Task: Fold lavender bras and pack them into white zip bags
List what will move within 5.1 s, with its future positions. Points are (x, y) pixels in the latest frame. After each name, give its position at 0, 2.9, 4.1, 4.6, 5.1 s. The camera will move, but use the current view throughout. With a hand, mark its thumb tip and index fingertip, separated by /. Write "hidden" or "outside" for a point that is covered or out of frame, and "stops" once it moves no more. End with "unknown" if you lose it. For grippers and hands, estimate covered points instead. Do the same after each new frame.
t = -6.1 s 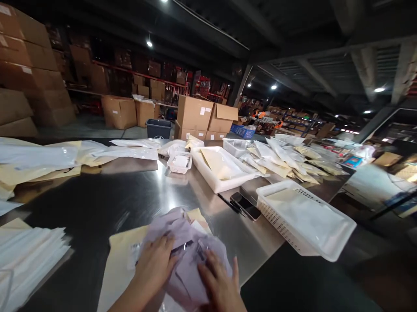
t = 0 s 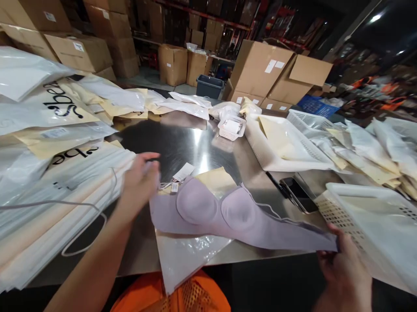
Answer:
white and cream zip bag with circled mark: (192, 236) (213, 190) hidden (181, 190) (165, 208)
lavender bra: (220, 217) (227, 263) hidden (220, 268) (204, 285)
white sticker with handwritten numbers: hidden hidden hidden (211, 212) (200, 247)
left hand: (159, 166)/(159, 160) (194, 187)/(196, 197) unknown
right hand: (338, 225)/(326, 225) (242, 253)/(233, 258) unknown

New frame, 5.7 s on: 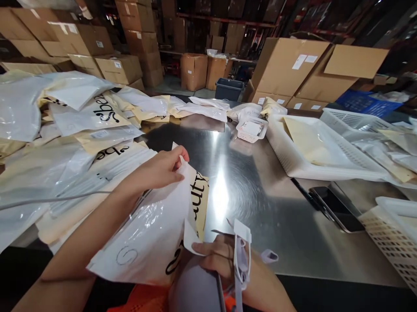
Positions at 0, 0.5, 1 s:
white and cream zip bag with circled mark: (160, 225) (167, 211) (168, 212)
left hand: (183, 177)/(186, 163) (192, 171)/(188, 155) (192, 173)/(188, 156)
right hand: (212, 265)/(204, 267) (212, 267)/(203, 267) (209, 275)/(199, 275)

